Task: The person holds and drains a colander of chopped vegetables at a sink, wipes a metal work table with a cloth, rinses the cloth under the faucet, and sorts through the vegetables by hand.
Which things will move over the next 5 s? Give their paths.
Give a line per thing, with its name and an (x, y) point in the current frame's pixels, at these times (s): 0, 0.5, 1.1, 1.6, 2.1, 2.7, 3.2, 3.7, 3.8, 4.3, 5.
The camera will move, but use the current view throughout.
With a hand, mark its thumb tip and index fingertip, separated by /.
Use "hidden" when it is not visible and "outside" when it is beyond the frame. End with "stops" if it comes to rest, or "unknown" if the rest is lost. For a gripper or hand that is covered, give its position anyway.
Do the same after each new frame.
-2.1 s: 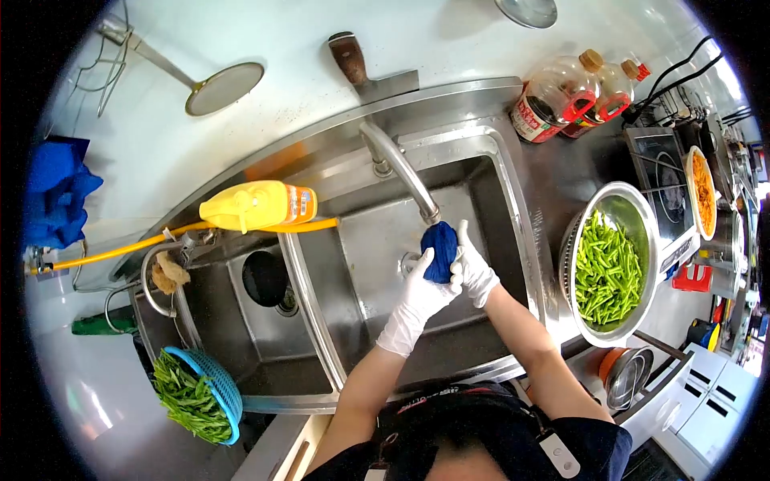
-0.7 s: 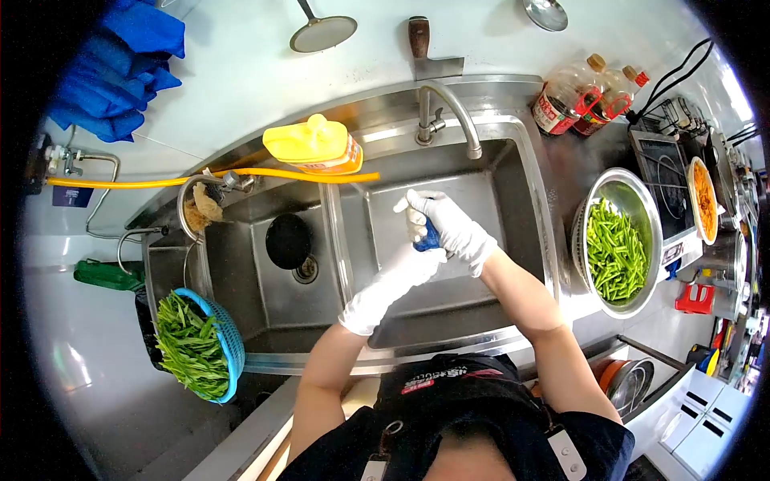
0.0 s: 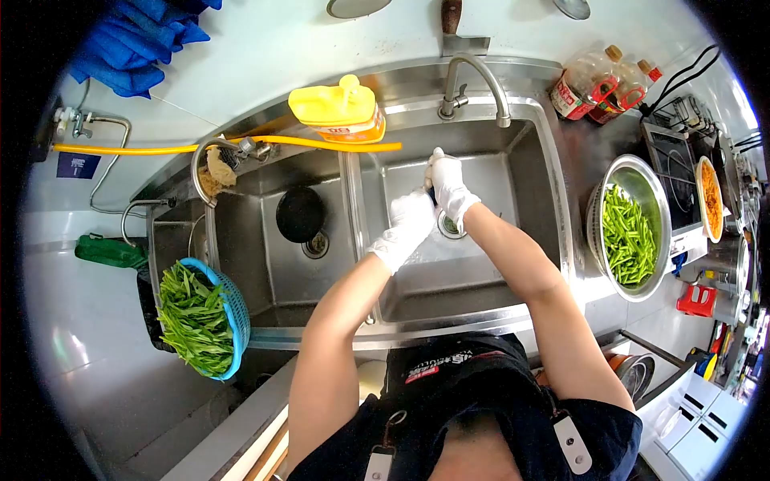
blue cleaning cloth: (431, 194) (435, 200) (445, 211) (434, 237) (540, 309) (609, 416) (638, 431) (662, 426) (650, 430) (614, 457) (594, 467)
left hand: (436, 204)/(423, 204) (429, 206)/(425, 208) (420, 228)/(421, 230) (430, 230)/(427, 224) (539, 298)/(539, 285) (626, 384)/(622, 380) (661, 418)/(657, 415) (663, 415)/(667, 418) (653, 416)/(658, 416) (607, 452)/(609, 453) (593, 466)/(599, 470)
right hand: (435, 148)/(428, 162) (441, 163)/(432, 177) (465, 219)/(462, 204) (481, 235)/(482, 235) (545, 328)/(548, 318) (594, 440)/(599, 442) (624, 447)/(620, 446) (663, 438)/(670, 432) (661, 433)/(663, 427) (602, 478)/(602, 475) (589, 470)/(589, 479)

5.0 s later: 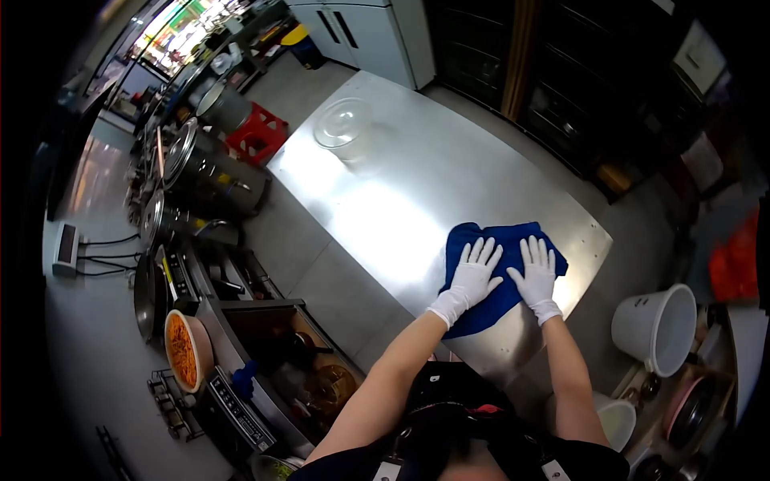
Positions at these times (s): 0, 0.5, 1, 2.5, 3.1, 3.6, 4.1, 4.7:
blue cleaning cloth: (500, 272) (489, 270) (463, 275) hidden hidden hidden hidden hidden
left hand: (500, 280)/(499, 248) (465, 291)/(466, 258) (309, 317)/(301, 300) outside/(327, 475) outside outside outside outside
right hand: (511, 270)/(526, 241) (510, 254)/(527, 232) (476, 236)/(491, 223) (262, 417)/(272, 415) (282, 464)/(286, 462) (276, 469)/(283, 467) (271, 475)/(278, 473) outside

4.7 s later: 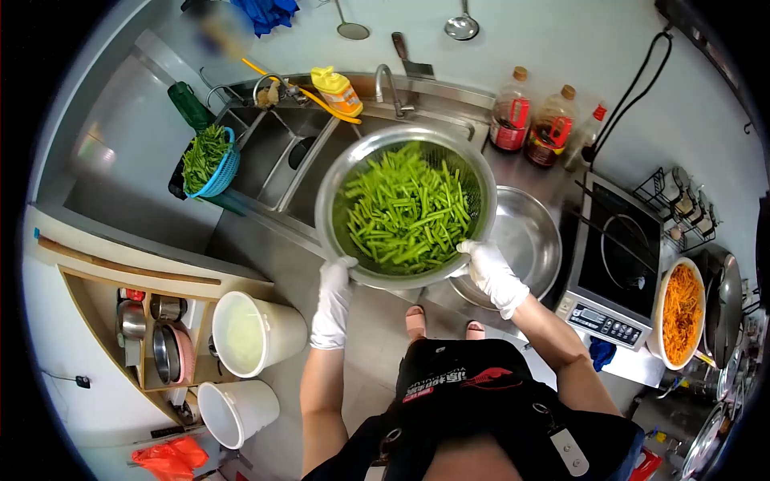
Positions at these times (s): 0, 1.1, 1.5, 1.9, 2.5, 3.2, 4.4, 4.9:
steel colander of chopped green vegetables: (405, 207) (346, 183) (342, 186) (345, 182) (338, 185) (294, 158) (334, 177) (344, 175)
left hand: (352, 257)/(350, 252) (320, 237)/(322, 237) (316, 237)/(317, 237) (317, 233)/(317, 229) (313, 235)/(314, 231) (256, 193)/(256, 192) (287, 218)/(290, 214) (294, 210)/(294, 208)
right hand: (459, 243)/(453, 238) (327, 210)/(325, 199) (353, 188)/(349, 183) (323, 193)/(321, 189) (380, 153)/(380, 142) (537, 271)/(558, 259) (392, 184)/(395, 182) (403, 192)/(406, 189)

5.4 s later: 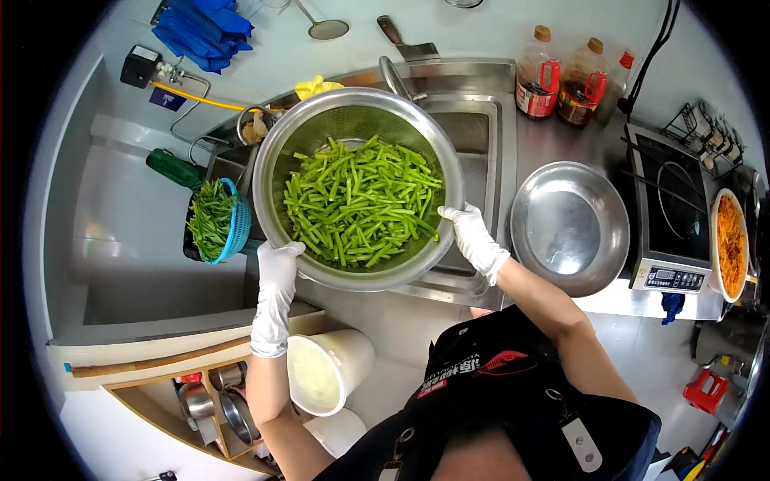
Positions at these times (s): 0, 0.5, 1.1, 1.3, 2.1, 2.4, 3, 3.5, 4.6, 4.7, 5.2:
steel colander of chopped green vegetables: (359, 190) (357, 187) (357, 189) (358, 187) (357, 191) (360, 198) (373, 220) (386, 218) (362, 207) stops
left hand: (300, 243)/(300, 240) (292, 236)/(291, 236) (291, 232)/(289, 232) (288, 227)/(287, 228) (288, 225)/(286, 231) (296, 236)/(294, 239) (318, 272)/(318, 271) (332, 273)/(330, 269) (287, 260)/(286, 259) stops
right hand: (439, 208)/(441, 200) (436, 208)/(439, 201) (434, 213)/(435, 207) (434, 210)/(434, 206) (440, 204)/(439, 200) (440, 206)/(441, 204) (453, 220)/(450, 214) (468, 220)/(468, 215) (450, 225)/(451, 215) stops

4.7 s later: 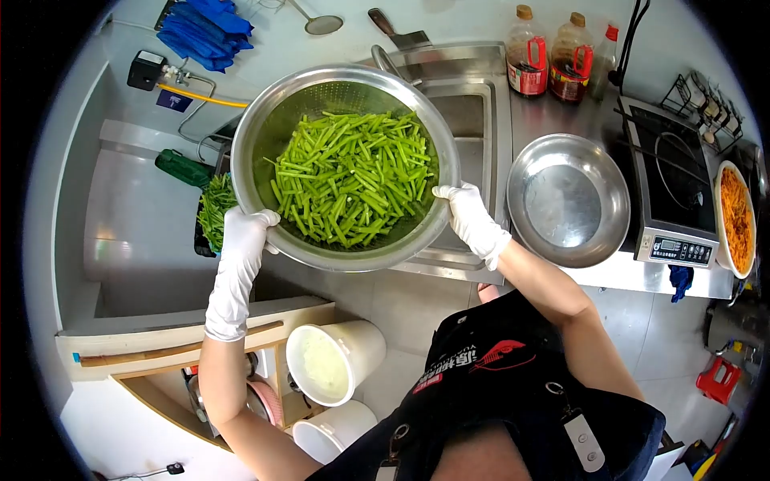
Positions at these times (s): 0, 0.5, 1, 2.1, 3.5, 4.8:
steel colander of chopped green vegetables: (345, 168) (344, 168) (343, 165) (342, 167) (390, 187) (358, 169)
left hand: (274, 213)/(273, 214) (271, 209)/(270, 211) (270, 190)/(268, 196) (274, 183)/(272, 191) (343, 251)/(341, 250) (271, 208)/(268, 210)
right hand: (434, 188)/(436, 181) (433, 190)/(434, 182) (430, 188)/(430, 185) (425, 189)/(426, 188) (467, 177)/(463, 172) (436, 198)/(434, 195)

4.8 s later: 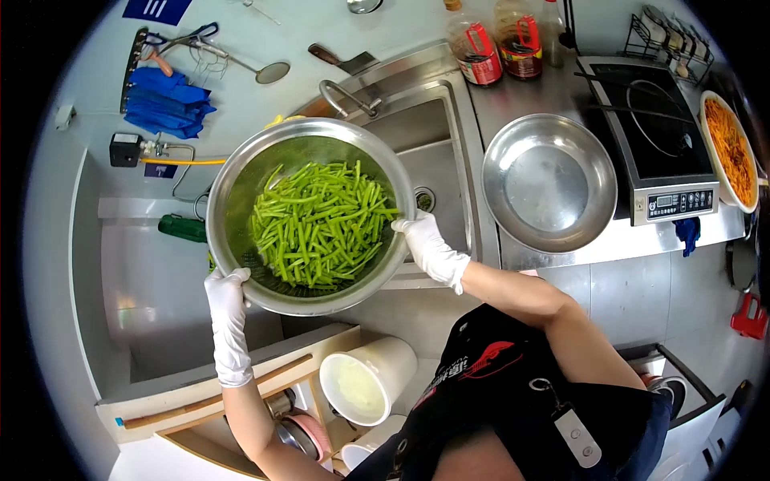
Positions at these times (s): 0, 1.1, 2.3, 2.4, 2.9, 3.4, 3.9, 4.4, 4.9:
blue cleaning cloth: hidden hidden hidden hidden hidden (605, 402) (605, 402) (605, 402) (576, 350)
steel colander of chopped green vegetables: (310, 216) (314, 215) (353, 238) (348, 243) (359, 261) (373, 305) (389, 337) (409, 344) (419, 342)
shallow steel basin: (550, 183) (550, 183) (555, 177) (555, 177) (517, 180) hidden hidden hidden hidden
left hand: (244, 269)/(243, 271) (239, 264)/(239, 267) (344, 303)/(346, 303) (344, 309)/(346, 309) (373, 346)/(377, 345) (416, 404)/(421, 395) (460, 388)/(468, 382) (569, 344)/(563, 346) (574, 355)/(578, 371)
right hand: (394, 222)/(393, 219) (390, 226)/(389, 222) (586, 233)/(584, 233) (586, 234)/(585, 234) (526, 215)/(528, 220) (460, 226)/(461, 230) (404, 250)/(406, 257) (389, 264)/(395, 277) (390, 269)/(396, 281)

